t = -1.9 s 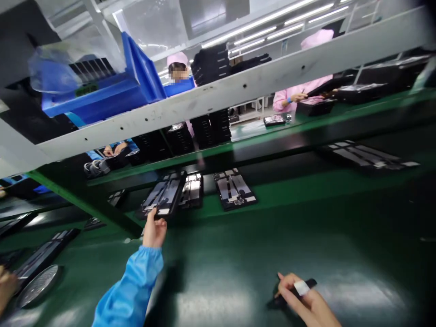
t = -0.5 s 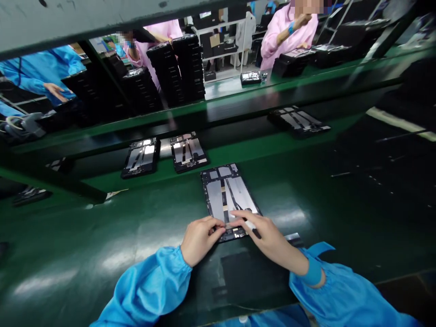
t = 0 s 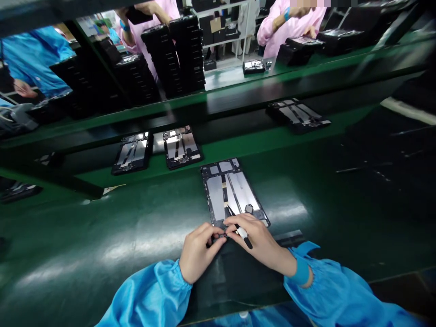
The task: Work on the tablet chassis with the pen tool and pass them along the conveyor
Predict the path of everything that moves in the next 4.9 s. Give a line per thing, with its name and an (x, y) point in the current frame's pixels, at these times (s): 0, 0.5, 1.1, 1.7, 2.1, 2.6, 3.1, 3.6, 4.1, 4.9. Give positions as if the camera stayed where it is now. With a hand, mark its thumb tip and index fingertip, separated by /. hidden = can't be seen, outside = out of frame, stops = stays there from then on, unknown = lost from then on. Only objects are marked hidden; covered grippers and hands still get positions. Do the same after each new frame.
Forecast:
black tweezers with white tape: (240, 231) (240, 231) (240, 231) (259, 240) (269, 236) (256, 247) (260, 243) (240, 252) (249, 211) (235, 207)
left hand: (224, 238)/(224, 234) (220, 241)/(223, 237) (212, 244)/(226, 236) (216, 245)/(226, 235) (216, 244)/(226, 234) (216, 245)/(224, 237) (220, 284)/(227, 275) (221, 290)/(233, 284) (217, 266)/(227, 259) (215, 247)/(221, 239)
right hand: (230, 231)/(224, 225) (231, 230)/(222, 224) (232, 229)/(223, 224) (242, 236)/(240, 235) (253, 232)/(250, 233) (241, 245)/(233, 242) (242, 246)/(240, 247) (228, 263)/(233, 262) (232, 222)/(240, 222) (224, 219)/(229, 219)

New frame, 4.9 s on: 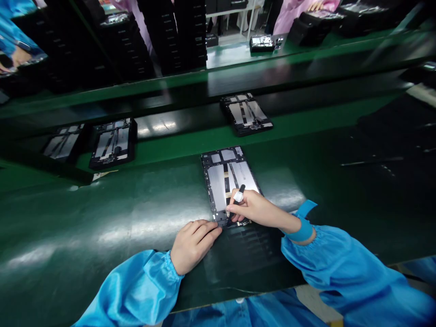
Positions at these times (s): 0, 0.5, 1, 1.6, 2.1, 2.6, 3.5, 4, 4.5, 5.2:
black tweezers with white tape: (237, 198) (237, 198) (254, 200) (254, 201) (253, 201) (266, 189) (254, 204) (251, 202) (248, 200) (286, 190)
open tablet chassis: (230, 185) (232, 185) (233, 183) (235, 183) (236, 182) (234, 185) (133, 129) stops
open tablet chassis: (113, 143) (113, 143) (113, 143) (113, 143) (113, 143) (113, 143) (113, 143) (49, 110) (119, 115) (226, 184)
left hand: (214, 237)/(221, 229) (214, 237)/(221, 230) (212, 238)/(225, 229) (213, 235)/(226, 226) (215, 234)/(228, 225) (221, 235)/(225, 227) (128, 150)/(123, 140) (83, 130)/(88, 136) (108, 148)/(104, 166) (204, 216)/(200, 201)
right hand: (225, 210)/(230, 210) (225, 210)/(230, 210) (239, 204)/(242, 208) (240, 207)/(243, 211) (239, 207)/(243, 212) (254, 190)/(257, 196) (243, 208)/(240, 218) unknown

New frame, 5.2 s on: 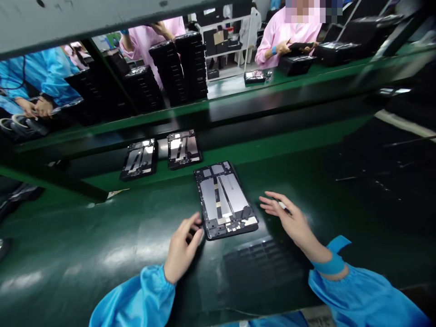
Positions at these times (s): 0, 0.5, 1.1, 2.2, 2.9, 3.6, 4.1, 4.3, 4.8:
black tweezers with white tape: (281, 205) (277, 212) (234, 229) (232, 231) stops
left hand: (205, 231)/(202, 217) (212, 238)/(208, 216) (217, 233)/(219, 232) (218, 237)/(219, 238) (208, 248)/(219, 238) (208, 249)/(219, 239) (209, 248)/(220, 239) (210, 246)/(217, 236) (209, 247)/(222, 237)
right hand: (270, 198)/(264, 193) (265, 209)/(257, 201) (227, 230)/(218, 224) (232, 233)/(219, 228) (236, 235)/(217, 229) (235, 234)/(218, 229) (235, 235)/(218, 230) (237, 237)/(218, 230) (234, 234)/(218, 228)

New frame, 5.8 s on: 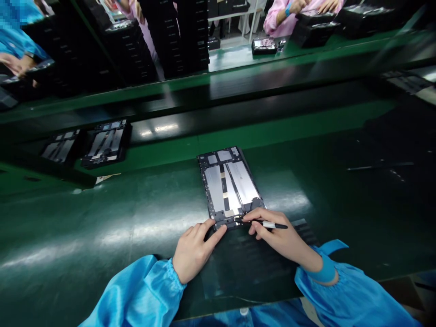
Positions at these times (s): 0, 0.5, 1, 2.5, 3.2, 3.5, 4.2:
black tweezers with white tape: (267, 224) (254, 235) (242, 255) (269, 204) (259, 196) (238, 195) (235, 196)
left hand: (213, 238)/(223, 227) (212, 237)/(222, 228) (215, 294)/(230, 288) (220, 228)/(219, 226) (214, 241)/(222, 228) stops
right hand: (251, 222)/(245, 222) (239, 234)/(232, 232) (230, 269)/(233, 267) (255, 206)/(256, 212) (242, 203)/(249, 205) (224, 207)/(232, 208) (221, 211)/(228, 210)

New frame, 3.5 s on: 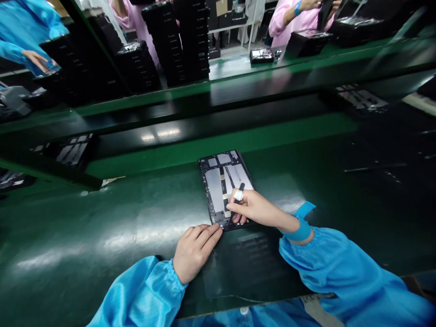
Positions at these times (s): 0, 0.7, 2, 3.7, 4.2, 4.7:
black tweezers with white tape: (238, 196) (235, 198) (250, 201) (268, 196) (188, 210) (121, 221)
open tablet chassis: (227, 189) (227, 187) (227, 187) (214, 137) (154, 137) (154, 137)
left hand: (215, 242)/(222, 231) (215, 240)/(221, 230) (215, 239)/(224, 229) (216, 159)/(215, 152) (52, 206)/(53, 197) (38, 189)/(16, 194)
right hand: (224, 208)/(231, 209) (221, 212)/(229, 211) (237, 208)/(241, 213) (255, 190)/(250, 185) unknown

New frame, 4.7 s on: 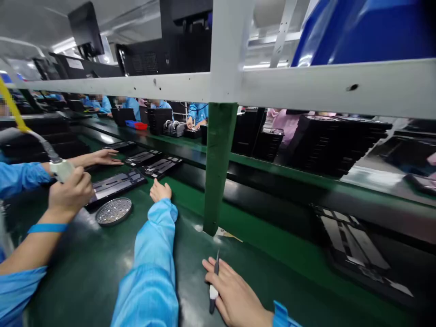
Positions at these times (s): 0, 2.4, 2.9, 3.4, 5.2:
black tweezers with white tape: (214, 286) hidden outside hidden outside
open tablet chassis: (162, 166) hidden outside outside outside

